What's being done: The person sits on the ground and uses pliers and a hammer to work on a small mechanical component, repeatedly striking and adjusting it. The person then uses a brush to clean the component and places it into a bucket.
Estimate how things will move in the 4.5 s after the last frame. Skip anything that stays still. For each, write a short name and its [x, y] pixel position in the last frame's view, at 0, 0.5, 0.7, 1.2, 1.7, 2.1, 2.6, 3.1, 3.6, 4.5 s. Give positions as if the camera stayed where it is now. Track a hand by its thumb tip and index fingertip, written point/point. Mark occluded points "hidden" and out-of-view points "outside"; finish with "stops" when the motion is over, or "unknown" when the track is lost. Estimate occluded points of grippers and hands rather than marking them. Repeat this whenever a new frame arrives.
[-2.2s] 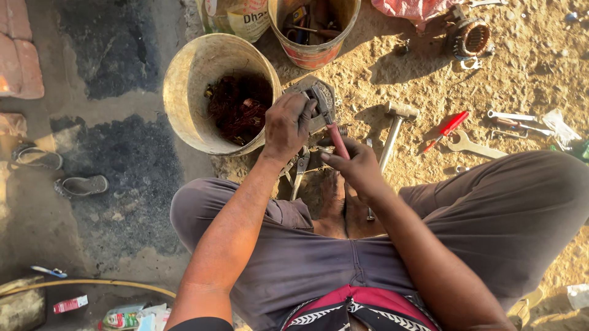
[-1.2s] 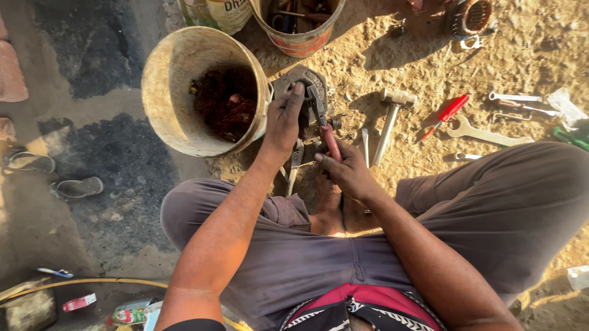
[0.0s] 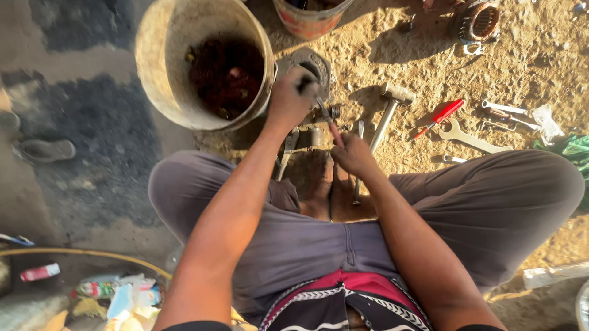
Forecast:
steel-handled hammer: [387, 113] [390, 109] [391, 111] [368, 88] [353, 89] [351, 93] [356, 101] [360, 126] stops
small dark metal component: [305, 85] [316, 89] [318, 91] [322, 88] [324, 85] [322, 86] [321, 87] [359, 82] [351, 117] hidden
left hand: [315, 85]/[312, 79] [325, 91]/[321, 85] [325, 91]/[322, 85] [325, 89]/[324, 79] [335, 90]/[326, 83] [336, 87]/[326, 84] [321, 84]/[324, 75] [359, 79]/[359, 70] [344, 118]/[346, 109] [245, 60]/[246, 50]
right hand: [334, 147]/[335, 146] [379, 121]/[396, 121] [378, 125]/[382, 129] [369, 90]/[365, 109] [351, 92]/[355, 106] [349, 95]/[353, 113] [350, 100]/[350, 116] [362, 81]/[362, 67] [360, 117]/[366, 109] [371, 100]/[379, 101]

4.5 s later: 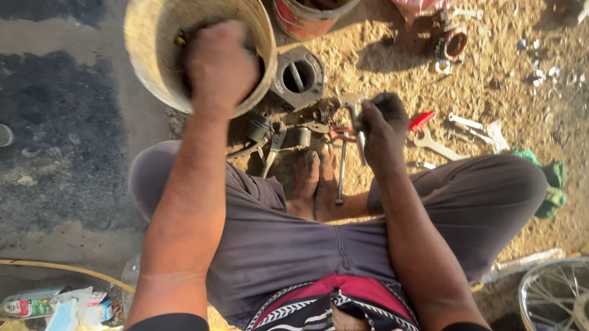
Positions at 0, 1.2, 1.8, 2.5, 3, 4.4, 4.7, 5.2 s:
black ribbed cylindrical component: [324, 111] [323, 122] [362, 84] [339, 82] [328, 84] [343, 97] [331, 94] [330, 100]
left hand: [243, 51]/[245, 41] [318, 87]/[311, 74] [352, 94]/[353, 87] [340, 75]/[350, 75] [329, 70]/[329, 67] [338, 100]/[339, 91] [334, 100]/[331, 91] [328, 100]/[329, 93]
right hand: [366, 102]/[373, 103] [317, 119]/[318, 106] [365, 88]/[359, 79] [387, 91]/[384, 93] [329, 107]/[336, 99] [347, 99]/[354, 91] [343, 101]/[342, 97] [333, 104]/[338, 101]

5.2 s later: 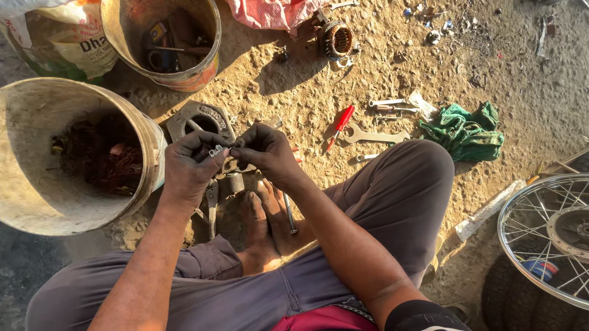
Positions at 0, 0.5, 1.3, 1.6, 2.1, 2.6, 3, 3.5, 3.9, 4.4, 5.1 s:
red-handled pliers: [250, 171] [250, 171] [250, 171] [259, 168] [261, 151] [297, 150] [271, 136] [263, 145] [264, 157] [257, 153] [258, 159]
black ribbed cylindrical component: [229, 150] [235, 143] [232, 140] [217, 133] [202, 130] [201, 134] [203, 140] [201, 143] [199, 150] [195, 142] [249, 161]
left hand: [227, 152]/[225, 145] [231, 152]/[230, 140] [227, 141]/[225, 135] [220, 138]/[222, 128] [205, 131]/[207, 120] [207, 140]/[215, 127] [213, 144]/[215, 137] [208, 153]/[210, 147] [207, 164]/[211, 150] [206, 148]/[199, 136] [242, 170]/[242, 155]
right hand: [235, 151]/[241, 146] [242, 147]/[244, 142] [244, 147]/[240, 142] [264, 171]/[254, 163] [253, 148]/[259, 152] [285, 162]/[286, 162] [277, 151]/[280, 141] [269, 161]/[277, 147] [269, 176]/[284, 177] [271, 177]/[274, 163] [258, 157]/[265, 156]

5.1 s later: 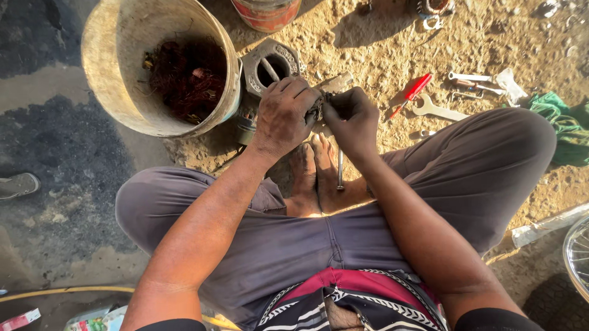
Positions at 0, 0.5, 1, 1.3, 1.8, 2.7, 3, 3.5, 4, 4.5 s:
black ribbed cylindrical component: [319, 104] [323, 101] [319, 109] [313, 105] [326, 110] [301, 74] [329, 77] [282, 84] [291, 100] [300, 90]
left hand: [312, 110]/[317, 94] [321, 105]/[323, 91] [316, 111]/[320, 87] [310, 109]/[318, 89] [264, 60]/[260, 63] [269, 71]/[265, 68] [279, 69]/[275, 64] [303, 93]/[296, 80] [280, 80]/[298, 78] [295, 72]/[303, 87]
right hand: [328, 103]/[335, 103] [335, 102]/[320, 105] [323, 112]/[320, 115] [322, 105]/[316, 108] [328, 110]/[323, 103] [297, 70]/[296, 63] [318, 85]/[317, 81] [322, 96]/[326, 57] [301, 118]/[303, 89] [307, 99]/[304, 105]

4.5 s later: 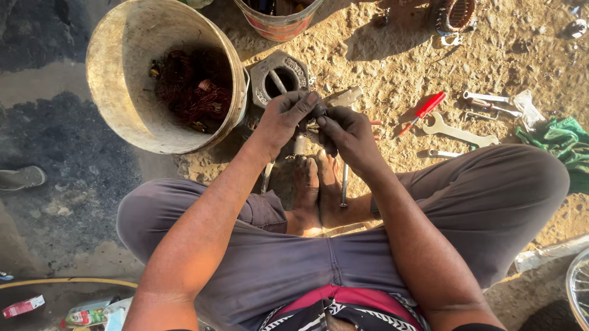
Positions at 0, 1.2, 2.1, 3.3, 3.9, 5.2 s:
red-handled pliers: hidden [351, 127] [318, 123] [340, 121] [273, 102] [282, 107]
steel-handled hammer: [350, 102] [350, 102] [350, 102] [350, 102] [354, 124] outside
black ribbed cylindrical component: [316, 110] [323, 85] [287, 87] [304, 88] [278, 65] [295, 84]
left hand: [312, 95]/[319, 107] [308, 47]/[321, 67] [274, 55]/[286, 61] [306, 94]/[317, 49] [278, 120]/[268, 110] [281, 114]/[263, 117]
right hand: [322, 120]/[318, 124] [361, 139]/[365, 146] [321, 161]/[320, 143] [347, 146]/[356, 154] [321, 122]/[332, 113] [377, 27]/[389, 46]

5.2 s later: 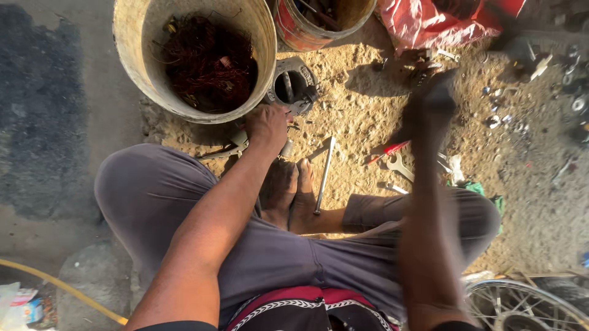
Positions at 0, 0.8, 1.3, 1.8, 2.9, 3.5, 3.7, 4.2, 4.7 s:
red-handled pliers: [291, 109] [284, 110] [290, 119] [294, 118] [288, 114] [308, 138] [303, 138] [333, 127] [340, 139]
steel-handled hammer: [479, 53] [382, 100] [426, 102] [484, 106] [361, 127] [374, 155] stops
black ribbed cylindrical component: [311, 93] [307, 96] [315, 97] [316, 97] [334, 137] [351, 138] [347, 142] [397, 123] [389, 117]
left hand: [285, 116]/[266, 113] [284, 111]/[276, 118] [291, 131]/[277, 128] [300, 132]/[283, 131] [287, 126]/[282, 124] [297, 148]/[292, 147] [297, 145]/[293, 143] [318, 145]/[317, 138] [325, 156]/[331, 155]
right hand: [413, 71]/[414, 88] [350, 124]/[359, 132] [376, 119]/[375, 128] [415, 110]/[414, 116] [336, 136]/[343, 143] [354, 132]/[361, 112] [344, 140]/[346, 129] [396, 118]/[402, 110] [387, 113]/[390, 112]

